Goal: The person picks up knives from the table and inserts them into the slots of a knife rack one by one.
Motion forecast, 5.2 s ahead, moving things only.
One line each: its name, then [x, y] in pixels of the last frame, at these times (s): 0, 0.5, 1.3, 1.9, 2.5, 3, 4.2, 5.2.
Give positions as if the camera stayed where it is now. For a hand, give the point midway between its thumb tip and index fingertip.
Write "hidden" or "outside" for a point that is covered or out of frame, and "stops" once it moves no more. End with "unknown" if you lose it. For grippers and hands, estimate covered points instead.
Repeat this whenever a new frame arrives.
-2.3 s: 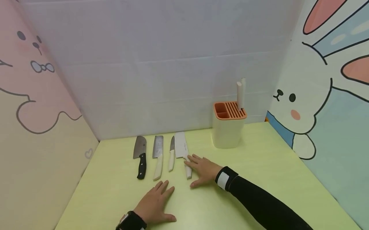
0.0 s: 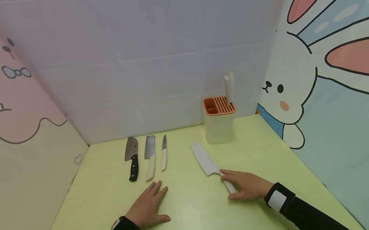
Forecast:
white-bladed cleaver: [212, 167] [218, 163] [219, 163] [218, 161] [210, 166] [208, 169] [215, 157] [221, 152]
right hand: [224, 188] [235, 174] [239, 167] [237, 166] [235, 157] [233, 157] [226, 150] [233, 142]

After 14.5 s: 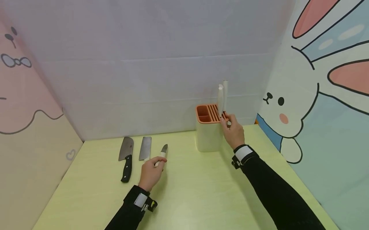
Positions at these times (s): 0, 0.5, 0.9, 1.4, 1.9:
small paring knife with cream handle: [161, 157] [153, 169] hidden [180, 186] [206, 167]
left hand: [164, 161] [170, 167] [185, 172] [201, 178] [196, 161]
right hand: [222, 117] [224, 116] [198, 153] [193, 164] [205, 154]

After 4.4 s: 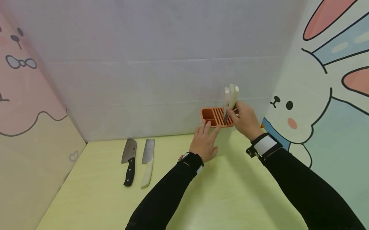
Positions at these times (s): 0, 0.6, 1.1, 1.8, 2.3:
small paring knife with cream handle: [231, 105] [226, 111] [225, 114] stops
right hand: [227, 109] [224, 116] [223, 118] [225, 118] [224, 126]

